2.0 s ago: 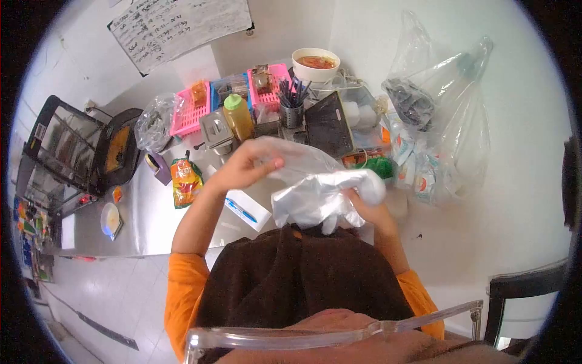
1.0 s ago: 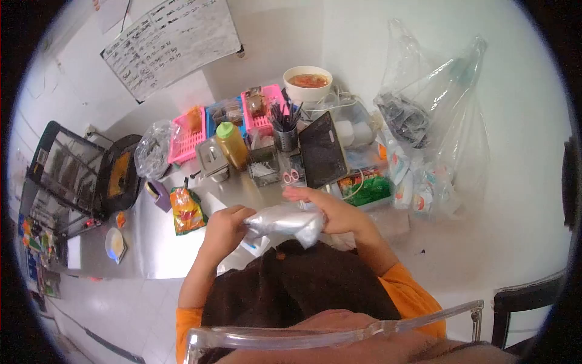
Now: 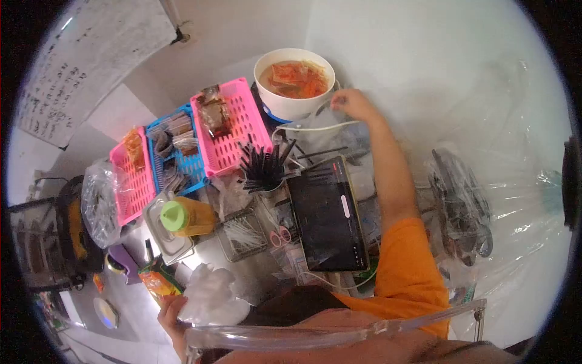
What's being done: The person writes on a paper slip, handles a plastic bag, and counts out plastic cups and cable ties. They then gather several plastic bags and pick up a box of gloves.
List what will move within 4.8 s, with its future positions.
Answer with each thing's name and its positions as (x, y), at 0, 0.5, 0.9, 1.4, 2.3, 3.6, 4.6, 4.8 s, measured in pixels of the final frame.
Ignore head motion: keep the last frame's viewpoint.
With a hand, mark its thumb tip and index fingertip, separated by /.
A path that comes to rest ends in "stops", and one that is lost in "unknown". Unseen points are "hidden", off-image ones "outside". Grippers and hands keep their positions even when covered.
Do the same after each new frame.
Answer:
bundle of translucent white plastic gloves: (215, 297) (220, 284) (220, 286) (218, 298) outside outside outside outside
clear plastic bag: (323, 127) (330, 108) (340, 107) (347, 69) outside outside outside outside
left hand: (194, 312)/(181, 300) (197, 297)/(186, 285) (196, 298)/(186, 287) (193, 310)/(186, 301) outside outside outside outside
right hand: (336, 108)/(335, 104) (356, 86)/(357, 86) (365, 79)/(369, 79) (395, 54)/(396, 57) (365, 150)/(363, 144) outside/(202, 359) outside outside

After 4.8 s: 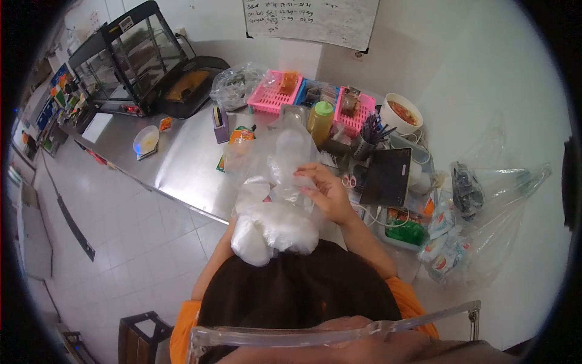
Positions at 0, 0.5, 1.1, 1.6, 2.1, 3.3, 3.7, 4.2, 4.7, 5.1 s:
bundle of translucent white plastic gloves: (273, 229) (267, 233) (272, 235) (235, 231) (225, 240) (280, 189) (303, 183) (264, 186) (217, 240) (272, 244)
clear plastic bag: (273, 162) (282, 168) (294, 171) (352, 145) (344, 139) (367, 330) (337, 343) hidden hidden hidden
left hand: (262, 202)/(264, 205) (259, 213)/(266, 215) (258, 204)/(269, 201) (226, 203)/(240, 196) (212, 215)/(224, 205) (272, 175)/(277, 168) (292, 172)/(297, 165) (251, 179)/(254, 169) (212, 239)/(210, 226) (259, 237)/(264, 234)
right hand: (307, 192)/(297, 179) (276, 210)/(269, 206) (321, 196)/(303, 188) (360, 146)/(368, 145) (353, 128)/(357, 123) (391, 337)/(398, 335) (353, 357)/outside (381, 282)/(384, 278) (281, 207)/(289, 203) (279, 207)/(281, 209)

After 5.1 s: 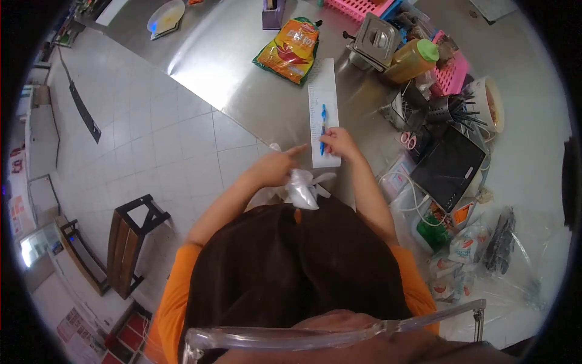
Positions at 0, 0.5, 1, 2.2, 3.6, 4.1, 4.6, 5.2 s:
bundle of translucent white plastic gloves: (298, 188) (303, 187) (307, 189) (252, 186) (70, 102) (55, 91) (65, 52) (62, 49)
blue ballpoint pen: (323, 129) (340, 146) (340, 145) (348, 131) hidden hidden hidden hidden
left hand: (285, 175)/(292, 172) (296, 171)/(301, 166) (296, 174)/(301, 164) (231, 188)/(234, 178) (68, 109)/(66, 102) (55, 90)/(53, 89) (62, 54)/(62, 50) (61, 91)/(62, 93)
right hand: (321, 139)/(323, 141) (324, 136)/(329, 134) (324, 137)/(329, 136) (329, 130)/(334, 129) (72, 104)/(67, 105) (59, 86)/(58, 87) (68, 51)/(67, 51) (63, 47)/(63, 47)

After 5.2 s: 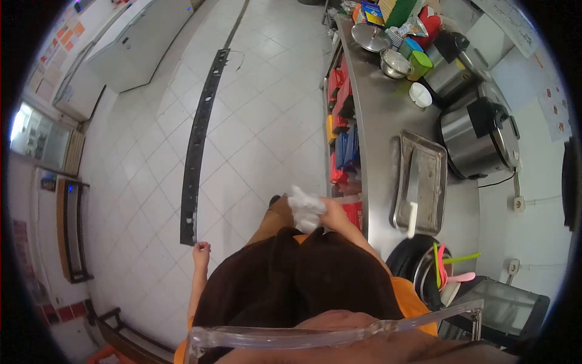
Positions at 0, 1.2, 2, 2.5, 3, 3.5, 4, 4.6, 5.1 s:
bundle of translucent white plastic gloves: (306, 209) (378, 61) (376, 49) (384, 65) (398, 22) (390, 36) (412, 19) (386, 17) (387, 24)
blue Aquaglove box: (372, 14) (372, 14) (375, 12) outside (399, 18) (399, 25) (394, 19) (382, 22) (383, 20)
left hand: (208, 245)/(207, 244) (347, 14)/(344, 13) (383, 23)/(382, 21) outside (394, 19)/(402, 22) (378, 28)/(409, 30) (375, 17)/(401, 34) (367, 16)/(391, 39) (370, 11)/(392, 36)
right hand: (316, 211)/(312, 202) (375, 68)/(380, 67) (366, 49)/(374, 52) (379, 64)/(383, 67) (400, 21)/(408, 27) (385, 32)/(398, 42) (404, 19)/(411, 17) (388, 20)/(389, 18) (391, 26)/(393, 24)

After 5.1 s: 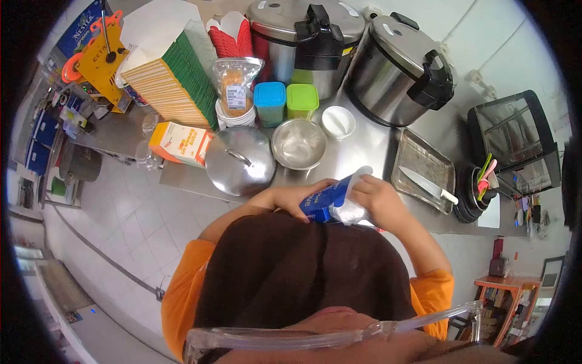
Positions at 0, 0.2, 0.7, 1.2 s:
bundle of translucent white plastic gloves: (350, 207) (351, 208) (349, 182) hidden
right hand: (361, 205)/(354, 196) (360, 204)/(360, 200) (355, 192)/(347, 177) (325, 214)/(316, 215)

